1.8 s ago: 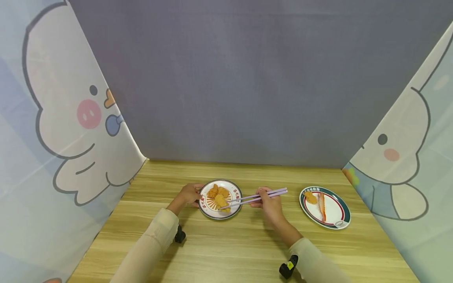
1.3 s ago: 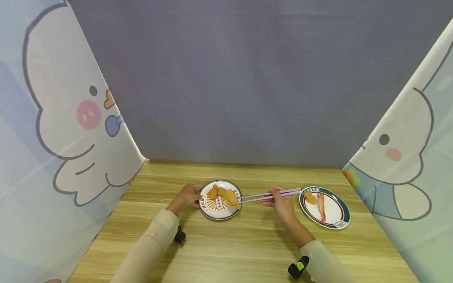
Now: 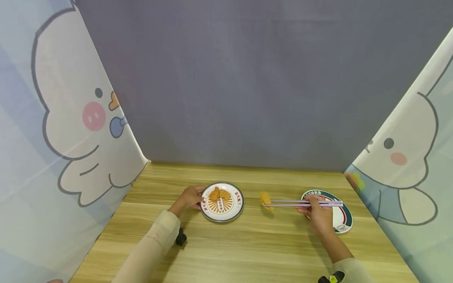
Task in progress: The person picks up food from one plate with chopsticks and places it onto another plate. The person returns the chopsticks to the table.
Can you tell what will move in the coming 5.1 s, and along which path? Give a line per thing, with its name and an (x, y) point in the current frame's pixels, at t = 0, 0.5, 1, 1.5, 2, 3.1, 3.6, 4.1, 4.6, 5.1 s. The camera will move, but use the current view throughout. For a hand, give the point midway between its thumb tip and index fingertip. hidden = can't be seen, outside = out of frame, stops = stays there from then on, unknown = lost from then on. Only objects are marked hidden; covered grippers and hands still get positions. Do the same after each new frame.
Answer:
pair of lilac chopsticks: (302, 204) (315, 207) (326, 208) (338, 213) (346, 214) (355, 218) (358, 214) (345, 209) (329, 204) (318, 200)
large yellow fried chicken piece: (266, 200) (278, 201) (288, 201) (298, 203) (307, 203) (313, 208) stops
right hand: (311, 199) (325, 202) (338, 206) (349, 210) (359, 212) (367, 216) (370, 211) (356, 206) (340, 201) (326, 196)

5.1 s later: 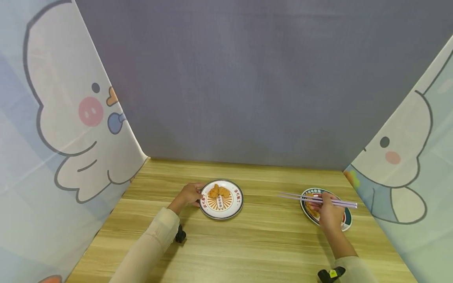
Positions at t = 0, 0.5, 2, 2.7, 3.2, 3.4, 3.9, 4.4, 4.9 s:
pair of lilac chopsticks: (318, 200) (302, 195) (261, 189) (254, 191) (251, 191) (250, 190) (251, 190) (252, 189) (258, 189)
right hand: (326, 196) (308, 192) (265, 184) (255, 186) (250, 187) (250, 187) (251, 186) (253, 186) (259, 185)

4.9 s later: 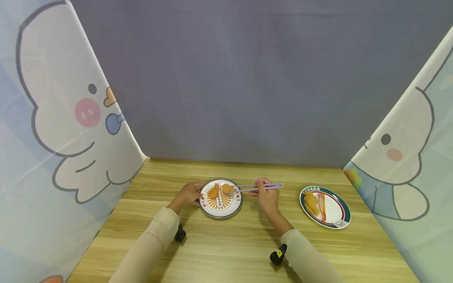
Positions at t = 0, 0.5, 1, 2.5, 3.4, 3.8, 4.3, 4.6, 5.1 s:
pair of lilac chopsticks: (256, 188) (262, 187) (269, 188) (299, 192) (318, 197) (328, 200) (342, 204) (351, 207) (363, 211)
small fried chicken piece: (228, 189) (233, 188) (239, 187) (265, 188) (281, 189) (290, 190) (303, 193) (311, 193) (323, 195)
right hand: (257, 184) (265, 183) (274, 184) (306, 189) (328, 193) (338, 196) (353, 200) (362, 203) (376, 208)

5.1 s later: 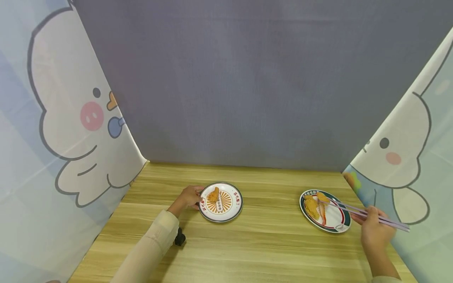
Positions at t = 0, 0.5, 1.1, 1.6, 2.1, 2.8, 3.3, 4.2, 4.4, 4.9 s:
pair of lilac chopsticks: (363, 214) (371, 219) (372, 221) (373, 219) (369, 212) (356, 206) (341, 202) (318, 197) (312, 196) (304, 195)
small fried chicken piece: (323, 198) (331, 203) stops
right hand: (376, 211) (385, 217) (383, 218) (385, 216) (381, 209) (364, 201) (346, 196) (323, 192) (317, 191) (310, 191)

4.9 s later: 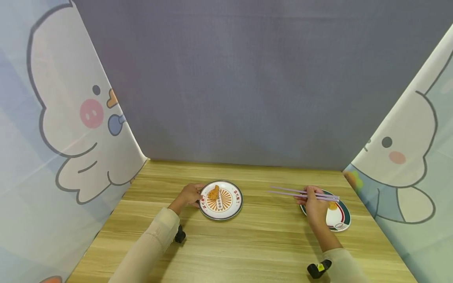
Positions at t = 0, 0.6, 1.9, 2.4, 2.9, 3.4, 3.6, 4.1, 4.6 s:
pair of lilac chopsticks: (304, 194) (294, 191) (272, 190) (266, 191) (258, 190) (251, 189) (249, 187) (246, 187) (244, 186)
right hand: (310, 190) (299, 187) (275, 185) (268, 187) (260, 186) (253, 184) (251, 183) (246, 182) (242, 182)

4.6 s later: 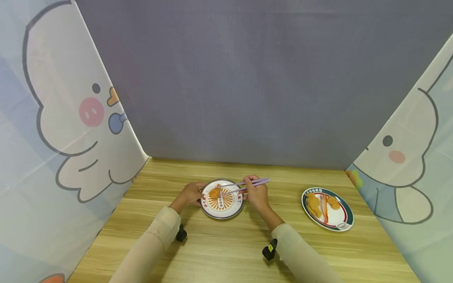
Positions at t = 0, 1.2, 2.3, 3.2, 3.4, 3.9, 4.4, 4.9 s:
pair of lilac chopsticks: (246, 186) (245, 188) (248, 188) (259, 187) (262, 188) (267, 189) (276, 191) (283, 191)
orange-brown fried chicken drumstick: (214, 193) (216, 192) (218, 191) (225, 189) (227, 189) (232, 190) (238, 190) (245, 190)
right hand: (243, 181) (243, 184) (250, 183) (263, 184) (267, 184) (273, 185) (282, 186) (290, 187)

